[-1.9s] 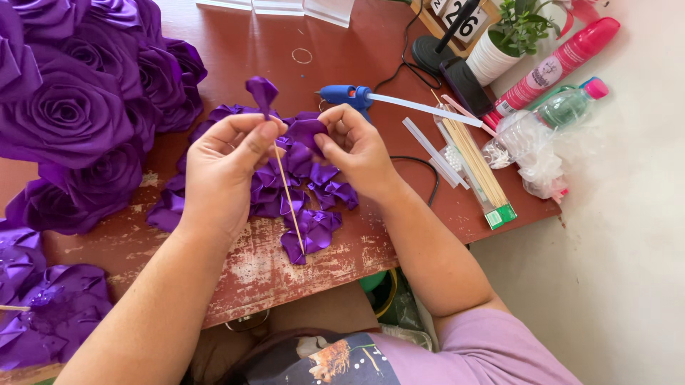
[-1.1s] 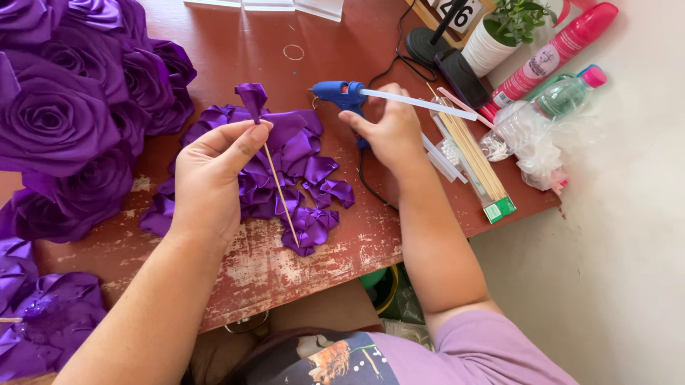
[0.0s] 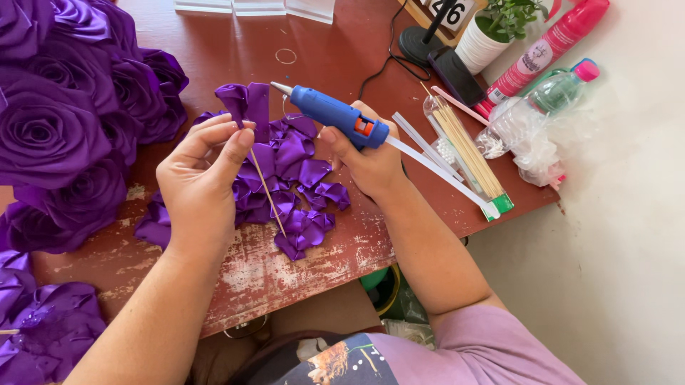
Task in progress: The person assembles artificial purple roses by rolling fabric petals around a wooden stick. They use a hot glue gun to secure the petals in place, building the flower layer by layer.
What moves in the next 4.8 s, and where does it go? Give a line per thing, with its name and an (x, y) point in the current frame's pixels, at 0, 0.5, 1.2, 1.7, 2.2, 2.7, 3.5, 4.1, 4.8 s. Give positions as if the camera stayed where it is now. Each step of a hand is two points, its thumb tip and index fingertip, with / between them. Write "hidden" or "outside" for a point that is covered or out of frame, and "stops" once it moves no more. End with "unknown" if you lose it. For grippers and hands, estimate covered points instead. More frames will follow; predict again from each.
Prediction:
purple rosebud on a wooden stick: (233, 103) (204, 100) (265, 138) (272, 149) (251, 135) (213, 97) (230, 104) (199, 94) (194, 101)
blue hot glue gun: (338, 115) (363, 76) (364, 87) (359, 101) (367, 78) (343, 128) (324, 141) (304, 156) (338, 91)
purple satin petal: (258, 109) (254, 119) (291, 164) (298, 178) (286, 155) (241, 99) (250, 102) (227, 95) (235, 99)
left hand: (248, 134)/(240, 129) (225, 140)/(224, 136) (257, 169)/(260, 163) (263, 178)/(265, 172) (254, 164)/(257, 159) (229, 131)/(221, 128) (245, 136)/(230, 130) (221, 130)/(210, 127) (217, 133)/(218, 129)
right hand: (324, 132)/(335, 133) (339, 112)/(347, 86) (331, 124)/(358, 93) (326, 136)/(354, 109) (342, 115)/(357, 87) (324, 146)/(328, 140) (312, 151)/(328, 156) (295, 168)/(323, 167) (333, 106)/(350, 103)

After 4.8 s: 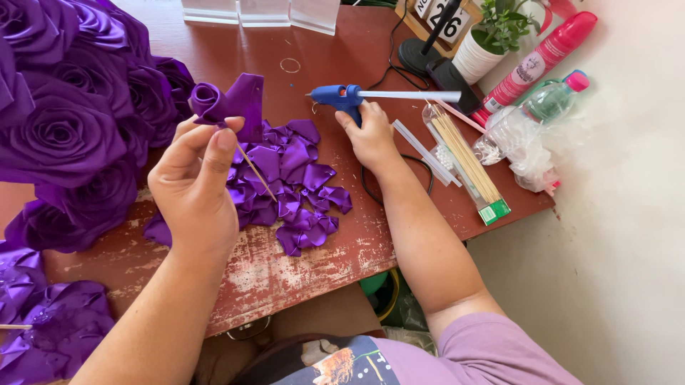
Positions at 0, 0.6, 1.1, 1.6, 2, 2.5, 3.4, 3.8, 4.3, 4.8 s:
purple rosebud on a wooden stick: (209, 105) (257, 133) (302, 114) (291, 131) (284, 136) (260, 140) (227, 136) (247, 111) (247, 130) (268, 163)
purple satin petal: (246, 104) (285, 121) (264, 115) (275, 128) (275, 122) (266, 118) (247, 126) (268, 103) (267, 121) hidden
left hand: (229, 135)/(230, 132) (267, 154)/(268, 142) (256, 145)/(237, 110) (278, 164)/(267, 115) (283, 170)/(272, 114) (283, 158)/(261, 107) (244, 140)/(175, 86) (254, 142)/(215, 92) (261, 146)/(273, 126) (266, 168)/(281, 160)
right hand: (336, 113)/(351, 110) (273, 190)/(272, 174) (316, 137)/(317, 128) (317, 134)/(312, 127) (315, 135)/(308, 130) (314, 137)/(304, 131) (298, 151)/(288, 146) (299, 155)/(293, 142) (293, 167)/(288, 155) (294, 184)/(290, 177)

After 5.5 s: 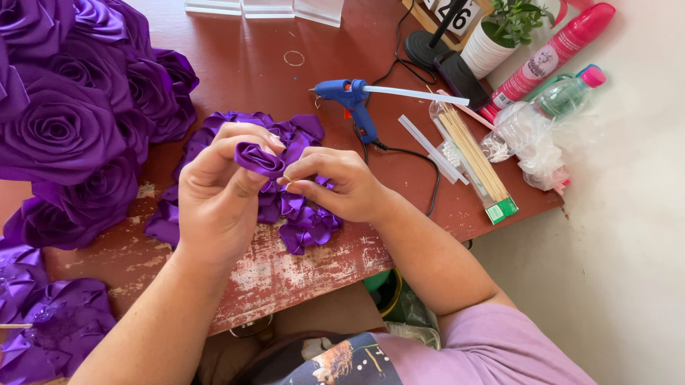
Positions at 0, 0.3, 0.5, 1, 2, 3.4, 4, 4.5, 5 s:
purple rosebud on a wooden stick: (260, 160) (263, 166) (287, 156) (280, 178) (273, 120) (221, 103) (225, 105) (199, 98) (191, 96)
blue hot glue gun: (347, 94) (347, 94) (347, 94) (347, 94) (347, 94) (344, 127) (338, 129) (324, 146) (357, 98)
purple satin petal: hidden hidden hidden hidden (307, 160) (264, 113) (265, 116) (244, 107) (243, 106)
left hand: (263, 164)/(269, 156) (265, 171)/(272, 164) (292, 189)/(287, 125) (294, 185)/(296, 165) (289, 153)/(289, 148) (253, 128)/(254, 123) (257, 132)/(256, 133) (238, 123)/(237, 114) (231, 121)/(229, 114)
right hand: (291, 185)/(287, 182) (291, 183)/(287, 176) (300, 173)/(299, 168) (300, 172)/(292, 163) (313, 154)/(308, 147) (330, 144)/(341, 138) (322, 144)/(343, 147) (310, 161)/(340, 164) (343, 112)/(356, 106)

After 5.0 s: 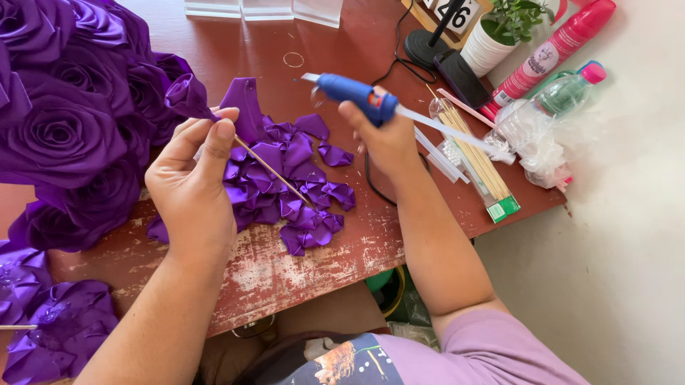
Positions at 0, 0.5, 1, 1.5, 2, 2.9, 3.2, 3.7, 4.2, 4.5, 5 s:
purple rosebud on a wooden stick: (189, 98) (203, 103) (227, 122) (339, 111) (323, 135) (296, 154) (286, 167) (279, 170) (255, 165) (271, 154) (286, 169)
purple satin petal: (242, 107) (256, 111) (275, 120) (267, 119) (289, 140) (289, 134) (290, 146) (293, 151) (283, 157) (297, 145) (311, 158)
left hand: (230, 122)/(227, 115) (241, 131)/(245, 129) (262, 144)/(260, 139) (256, 144)/(249, 123) (291, 170)/(276, 117) (305, 186)/(285, 126) (299, 183)/(282, 137) (283, 181)/(250, 134) (266, 175)/(216, 127) (281, 175)/(237, 111) (281, 185)/(299, 164)
right hand: (342, 111)/(355, 105) (349, 115)/(372, 103) (300, 179)/(292, 154) (317, 143)/(318, 136) (325, 134)/(324, 133) (314, 145)/(310, 144) (301, 162)/(301, 158) (298, 170)/(297, 165) (287, 175)/(288, 173) (293, 170)/(292, 166) (298, 176)/(288, 166)

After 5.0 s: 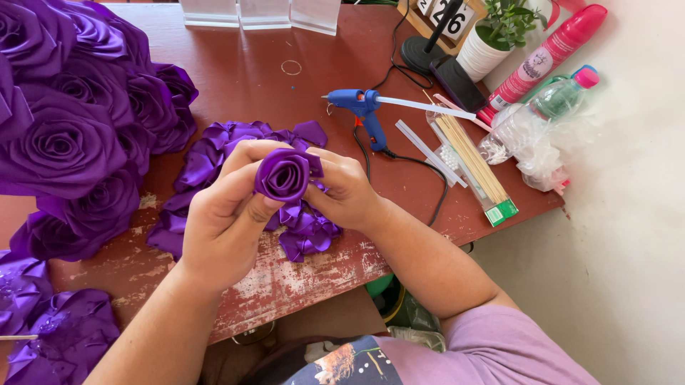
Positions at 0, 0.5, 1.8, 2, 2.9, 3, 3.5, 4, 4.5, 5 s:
purple rosebud on a wooden stick: (284, 175) (295, 197) (296, 179) (296, 179) (274, 174) (272, 176) (261, 182) (278, 158) (275, 183) (234, 161)
left hand: (278, 191)/(296, 171) (267, 201)/(300, 177) (268, 182)/(299, 160) (297, 207)/(308, 164) (300, 196)/(282, 154) (292, 186)/(278, 156) (267, 181)/(275, 173) (303, 189)/(279, 143) (295, 187)/(286, 179) (251, 174)/(245, 155)
right hand: (295, 182)/(286, 173) (295, 198)/(288, 190) (292, 197)/(293, 193) (294, 194)/(287, 182) (289, 186)/(294, 186) (290, 187)/(292, 186) (279, 193)/(286, 191) (290, 177)/(289, 176) (291, 180)/(289, 183) (283, 179)/(281, 172)

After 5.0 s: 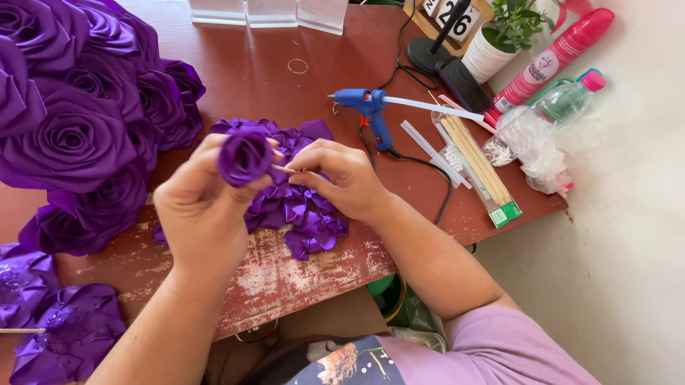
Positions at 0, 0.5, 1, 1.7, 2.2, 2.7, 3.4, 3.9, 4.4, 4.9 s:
purple rosebud on a wooden stick: (246, 158) (160, 108) (237, 107) (277, 129) (256, 115) (238, 108) (247, 111) (244, 111) (230, 107) (213, 102)
blue hot glue gun: (364, 103) (364, 103) (364, 103) (364, 103) (365, 103) (361, 89) (356, 132) (342, 143) (327, 161) (364, 106)
purple satin petal: hidden (279, 168) (291, 136) (299, 153) (285, 135) (274, 122) (276, 117) (272, 118) (260, 112) (251, 109)
left hand: (265, 172)/(259, 152) (197, 141)/(184, 126) (247, 134)/(244, 130) (279, 149)/(281, 148) (265, 137)/(265, 130) (250, 134)/(250, 124) (257, 138)/(255, 135) (254, 138)/(253, 137) (245, 133)/(244, 131) (236, 131)/(238, 126)
right hand: (292, 178)/(291, 170) (288, 183)/(272, 159) (318, 145)/(309, 143) (358, 125)/(354, 133) (377, 123)/(401, 127) (359, 116)/(370, 100) (336, 143)/(344, 144) (311, 158)/(330, 163) (309, 168)/(336, 173) (344, 120)/(364, 127)

